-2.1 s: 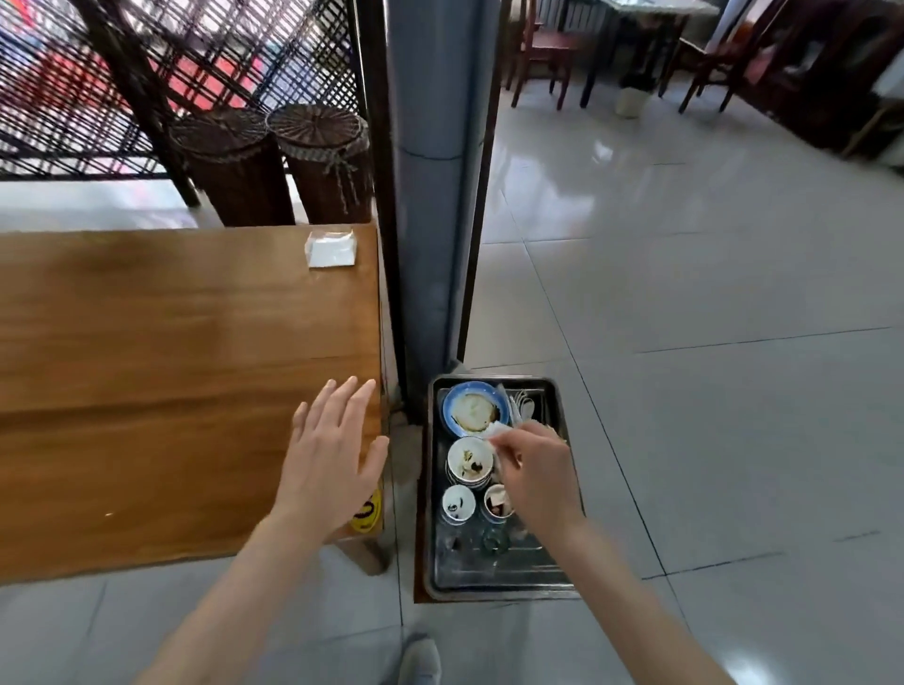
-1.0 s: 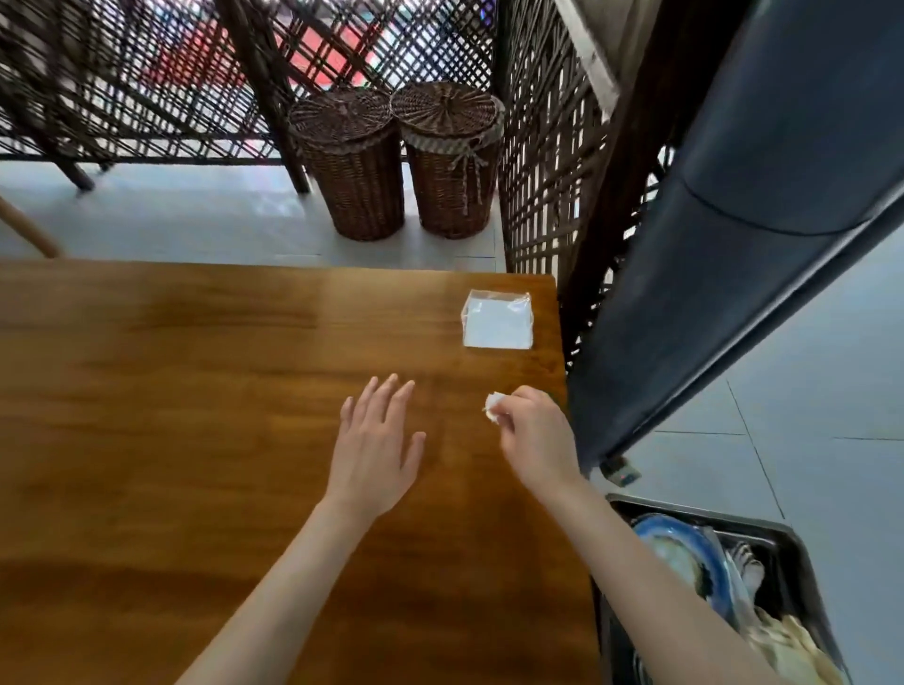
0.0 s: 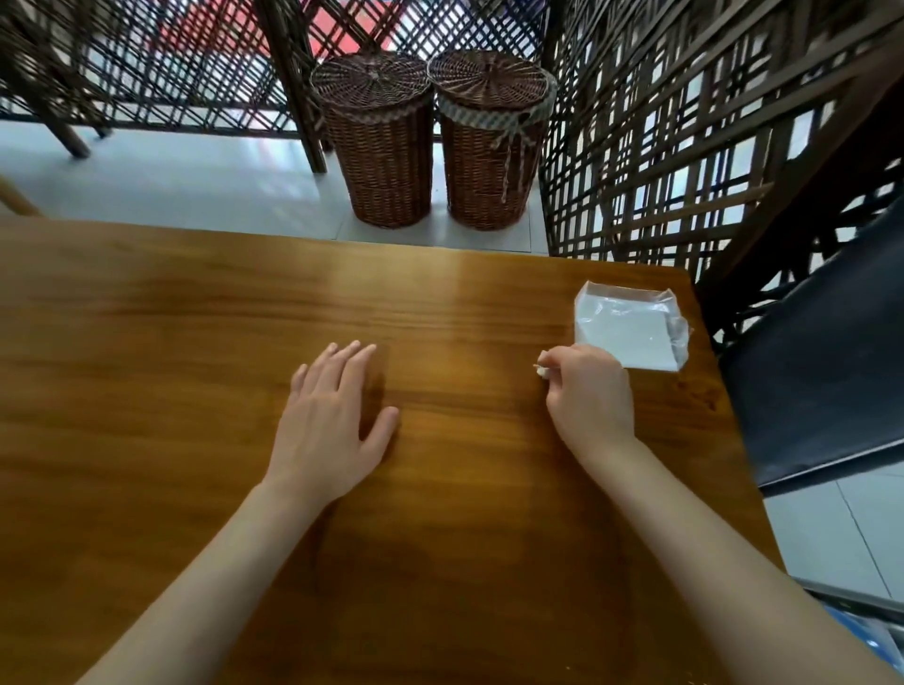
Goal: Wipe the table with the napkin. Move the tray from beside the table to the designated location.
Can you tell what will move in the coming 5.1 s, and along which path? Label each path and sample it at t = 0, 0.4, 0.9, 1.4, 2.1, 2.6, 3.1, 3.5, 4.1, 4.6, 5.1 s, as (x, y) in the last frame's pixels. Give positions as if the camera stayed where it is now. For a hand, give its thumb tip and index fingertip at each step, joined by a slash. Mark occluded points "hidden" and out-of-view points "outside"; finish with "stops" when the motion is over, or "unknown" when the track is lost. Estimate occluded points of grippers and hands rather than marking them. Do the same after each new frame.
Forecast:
crumpled white napkin: (544, 370) (438, 343) (438, 326) (528, 387) (866, 679) outside outside hidden hidden hidden hidden
left hand: (396, 403)/(375, 346) (363, 401)/(342, 349) (359, 398)/(340, 350) (358, 423)/(346, 382) outside/(651, 552) outside outside outside outside/(838, 563) (555, 460)/(522, 386) (504, 402)/(479, 335)
right hand: (547, 362)/(540, 355) (442, 329)/(434, 328) (450, 323)/(437, 324) (530, 380)/(524, 373) outside outside outside outside outside (663, 458)/(699, 378) (654, 353)/(645, 332)

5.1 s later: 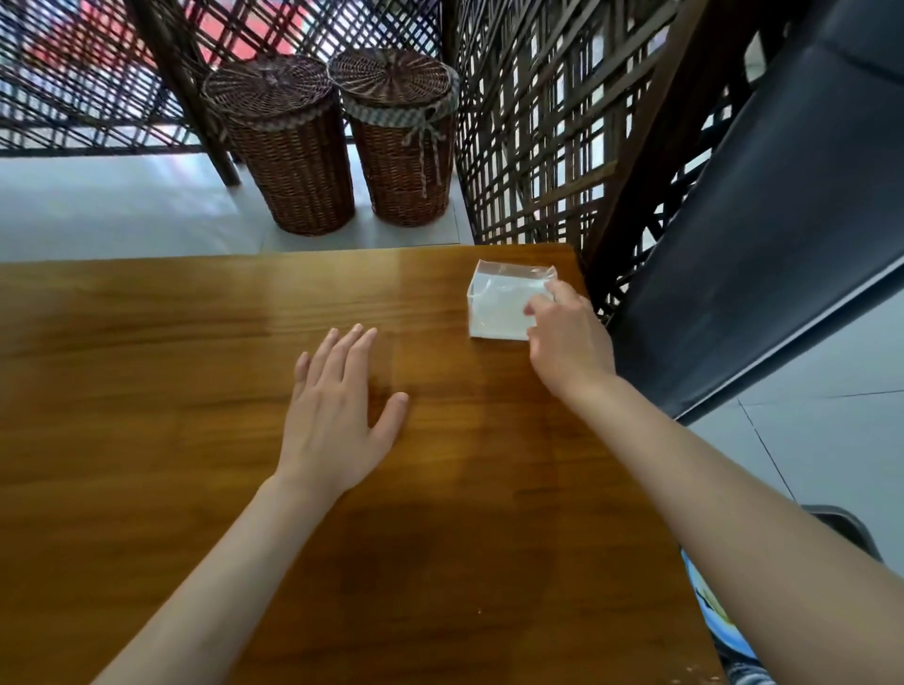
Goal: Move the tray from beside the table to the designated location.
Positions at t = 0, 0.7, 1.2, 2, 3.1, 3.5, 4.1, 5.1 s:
clear plastic pack of white napkins: (508, 301) (617, 373) (815, 488) (750, 569) (735, 582) stops
left hand: (403, 386)/(373, 327) (536, 422)/(498, 348) (810, 526)/(761, 438) (829, 581)/(785, 509) outside/(831, 566) outside/(806, 639) outside outside
right hand: (539, 322)/(531, 303) (687, 363)/(681, 351) outside/(902, 503) (814, 585)/(808, 590) (870, 597)/(848, 543) (839, 589)/(800, 541) (803, 619)/(743, 556) (759, 593)/(709, 548)

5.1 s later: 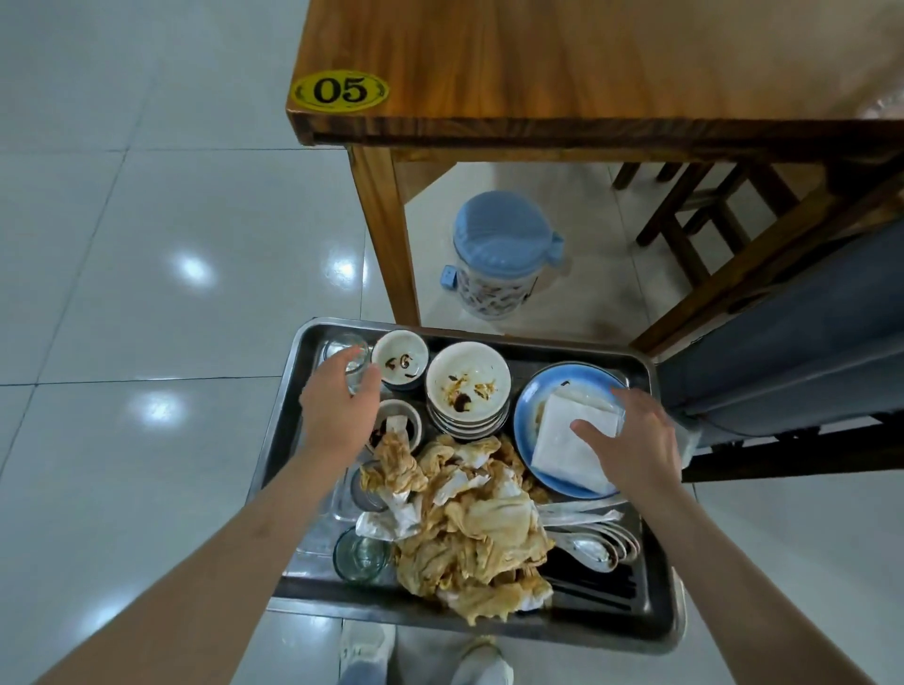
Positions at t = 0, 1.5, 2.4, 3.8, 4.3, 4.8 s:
left hand: (374, 359)/(360, 342) (312, 384)/(307, 382) (315, 379)/(307, 387) (293, 392)/(280, 404) (284, 391)/(290, 412) (282, 404)/(276, 400)
right hand: (576, 415)/(614, 385) (599, 427)/(635, 409) (648, 426)/(648, 428) (669, 447)/(659, 421) (657, 432)/(655, 447) (657, 431)/(658, 460)

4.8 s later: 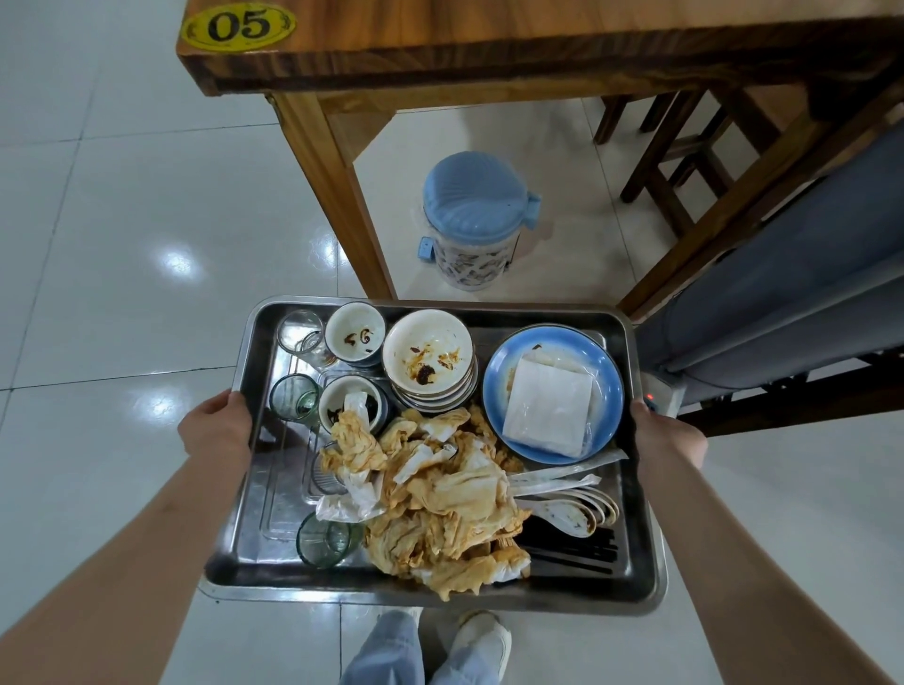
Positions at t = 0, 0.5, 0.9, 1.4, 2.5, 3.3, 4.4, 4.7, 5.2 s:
left hand: (242, 394)/(238, 390) (237, 395)/(239, 394) (237, 395)/(238, 393) (234, 395)/(236, 393) (236, 386)/(245, 398) (233, 390)/(234, 390) (244, 383)/(234, 393) (241, 378)/(233, 394) (241, 373)/(232, 390)

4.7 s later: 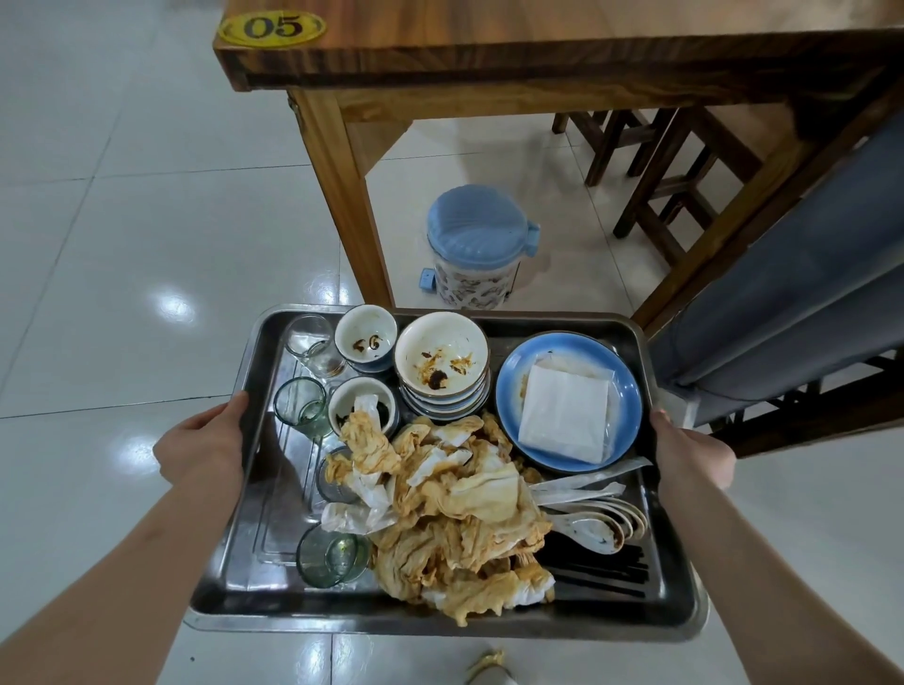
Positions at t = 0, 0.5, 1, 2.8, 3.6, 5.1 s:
clear plastic pack of white napkins: (566, 411) (567, 414) (577, 436) hidden hidden hidden
metal tray loaded with dirty dishes: (448, 465) (446, 466) (447, 484) hidden hidden hidden
right hand: (658, 405)/(658, 435) (660, 411)/(658, 443) (673, 433)/(675, 459) unknown

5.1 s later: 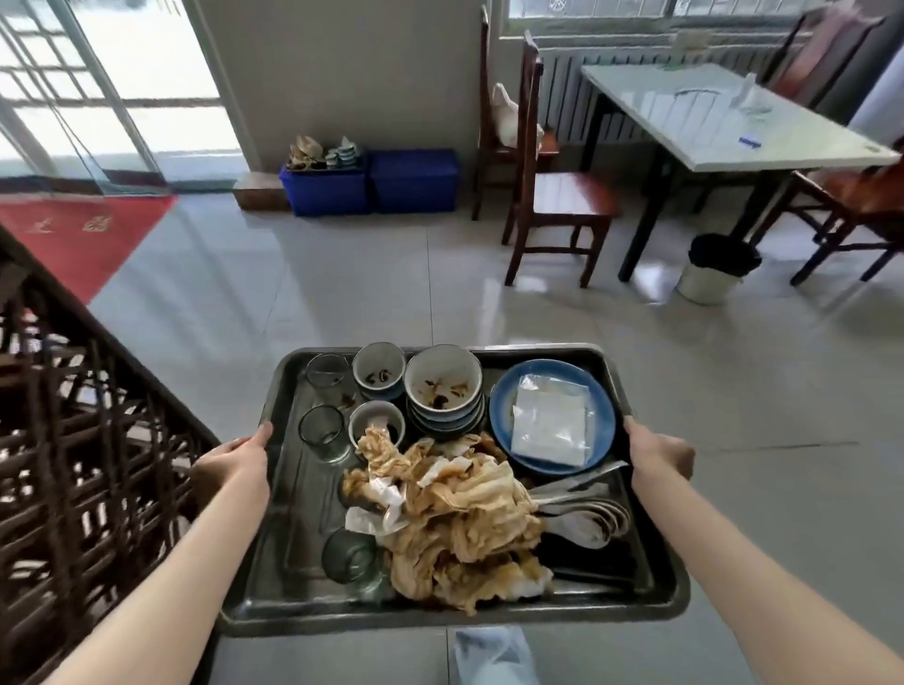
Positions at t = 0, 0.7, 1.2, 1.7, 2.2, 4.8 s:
clear plastic pack of white napkins: (552, 419) (448, 178) (429, 114) (421, 83) (425, 72) (440, 157)
metal tray loaded with dirty dishes: (451, 483) (395, 212) (389, 137) (387, 101) (395, 87) (416, 170)
left hand: (266, 413)/(262, 432) (295, 181)/(288, 193) (312, 107)/(304, 117) (326, 81)/(321, 85) (344, 67)/(340, 73) unknown
right hand: (624, 414)/(631, 436) (486, 179)/(495, 194) (459, 117)/(468, 134) (447, 86)/(453, 98) (448, 77)/(451, 85) (454, 150)/(463, 157)

